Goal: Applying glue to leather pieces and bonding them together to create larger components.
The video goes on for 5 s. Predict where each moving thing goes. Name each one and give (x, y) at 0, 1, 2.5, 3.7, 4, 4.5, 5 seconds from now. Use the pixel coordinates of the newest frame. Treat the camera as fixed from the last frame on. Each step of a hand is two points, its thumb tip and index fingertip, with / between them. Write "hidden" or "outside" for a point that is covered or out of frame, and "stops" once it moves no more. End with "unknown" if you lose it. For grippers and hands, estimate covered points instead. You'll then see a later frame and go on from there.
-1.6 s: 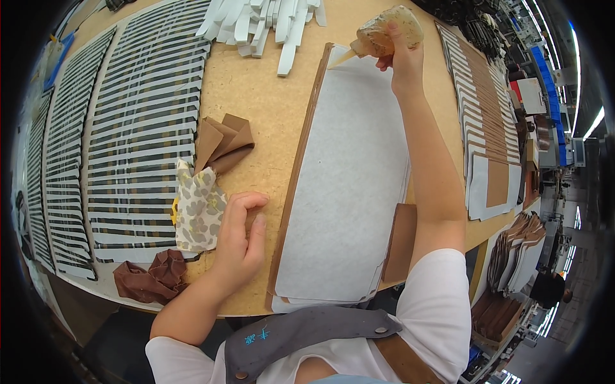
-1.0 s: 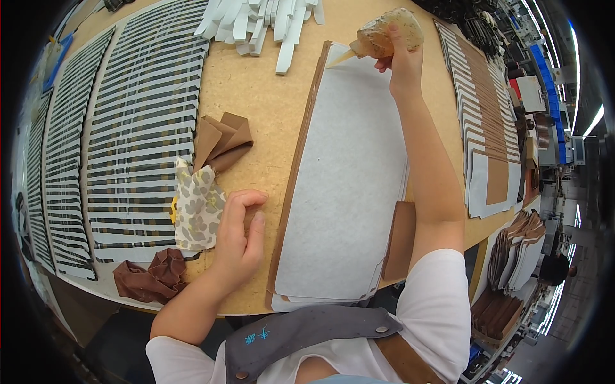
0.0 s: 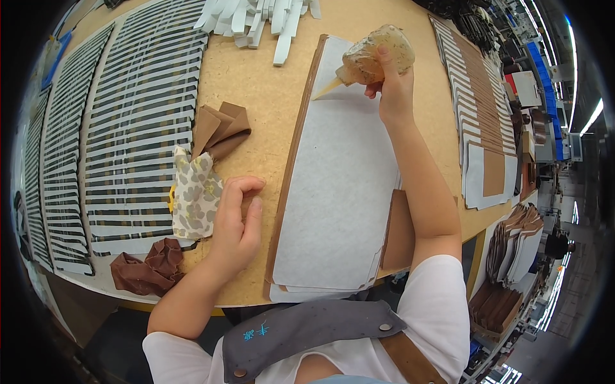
translucent glue squeeze bottle: (375, 58) (360, 125) (342, 242) (572, 181) (512, 192) (465, 190) (447, 186)
left hand: (255, 204)/(258, 187) (259, 193)/(261, 179) (261, 184)/(265, 171) (253, 179)/(255, 166) (250, 176)/(252, 165) (355, 256)/(368, 238) (388, 228)/(395, 211)
right hand: (383, 44)/(375, 51) (371, 116)/(363, 112) (330, 274)/(356, 213) (578, 214)/(573, 179) (531, 194)/(516, 179) (474, 202)/(475, 179) (416, 208)/(469, 171)

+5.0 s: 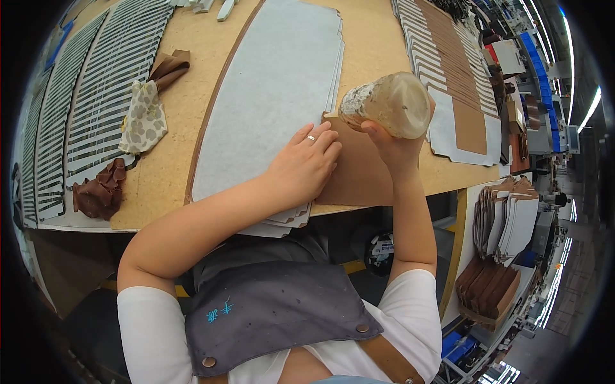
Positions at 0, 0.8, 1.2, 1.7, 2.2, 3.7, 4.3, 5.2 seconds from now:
translucent glue squeeze bottle: (386, 106) (407, 116) (431, 125) (456, 139) (539, 177) (450, 168) stops
right hand: (348, 127)/(408, 84) (375, 135)/(430, 98) (404, 137)/(452, 112) (439, 142)/(474, 131) (555, 196)/(542, 168) (409, 174)/(413, 173) (421, 177)/(423, 175) (387, 163)/(389, 146)

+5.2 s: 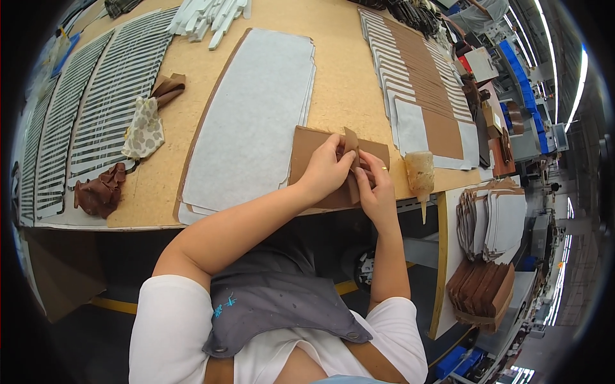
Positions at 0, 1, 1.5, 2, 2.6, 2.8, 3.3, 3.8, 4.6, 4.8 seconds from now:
rectangular brown leather piece: (332, 168) (202, 93) (276, 133) (249, 115) (243, 106) (243, 106) (244, 108) (241, 109) (235, 105) (236, 107)
left hand: (353, 151)/(350, 146) (164, 42)/(170, 18) (235, 202)/(241, 172) (249, 180)/(236, 151) (241, 160)/(233, 142) stops
right hand: (358, 169)/(360, 154) (280, 100)/(273, 97) (359, 97)/(358, 89) (273, 70)/(273, 70) (268, 64)/(268, 61) (267, 64)/(267, 62) (265, 66)/(265, 65) (265, 68)/(256, 61) (253, 97)/(240, 90) (251, 107)/(239, 102)

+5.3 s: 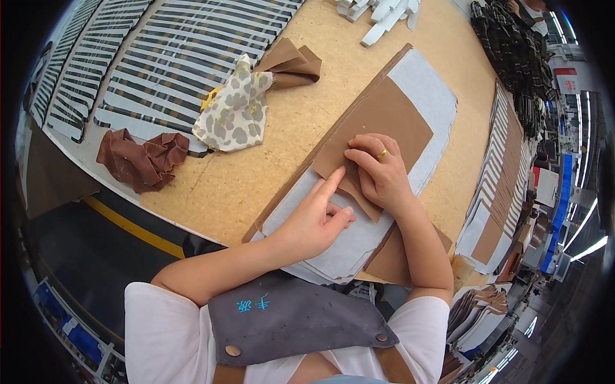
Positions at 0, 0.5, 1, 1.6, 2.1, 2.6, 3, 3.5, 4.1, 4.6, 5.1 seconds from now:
rectangular brown leather piece: (373, 144) (370, 145) (370, 144) (370, 143) (365, 148) (374, 143) (374, 143) (374, 143) (374, 143) (374, 143) (389, 154)
long white-backed leather panel: (363, 163) (363, 163) (363, 163) (363, 163) (363, 163) (363, 163) (363, 163) (363, 163) (367, 154) (374, 157) (397, 184)
left hand: (348, 211)/(341, 174) (341, 219)/(345, 196) (347, 216)/(343, 199) (350, 218)/(345, 202) (348, 220)/(346, 202) (333, 233)/(337, 202) (326, 229)/(332, 196) (329, 224)/(338, 193) (313, 215)/(321, 192) (301, 210)/(308, 185) (277, 206)/(273, 165)
right hand: (361, 164)/(350, 154) (364, 168)/(355, 157) (374, 168)/(364, 159) (363, 158)/(353, 144) (391, 106)/(392, 85) (356, 172)/(341, 159) (349, 163)/(342, 142) (421, 82)/(425, 69) (424, 79)/(425, 76) (430, 76)/(431, 73) (475, 84)/(476, 83)

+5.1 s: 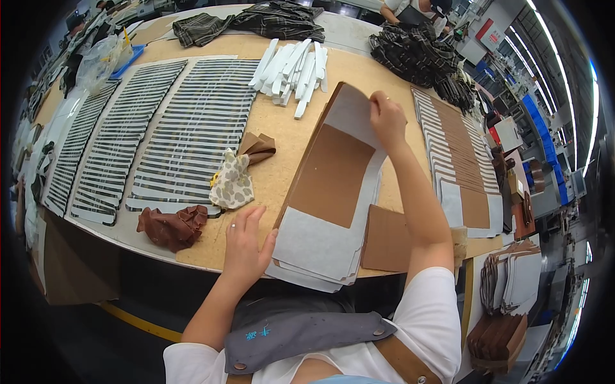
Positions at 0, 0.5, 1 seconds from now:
rectangular brown leather piece: (332, 176) (396, 168) (448, 129)
long white-backed leather panel: (333, 182) (408, 167) (462, 146)
left hand: (273, 236)/(262, 207) (279, 227)/(247, 186) (370, 193)/(373, 193)
right hand: (372, 102)/(373, 100) (500, 41)/(494, 33) unknown

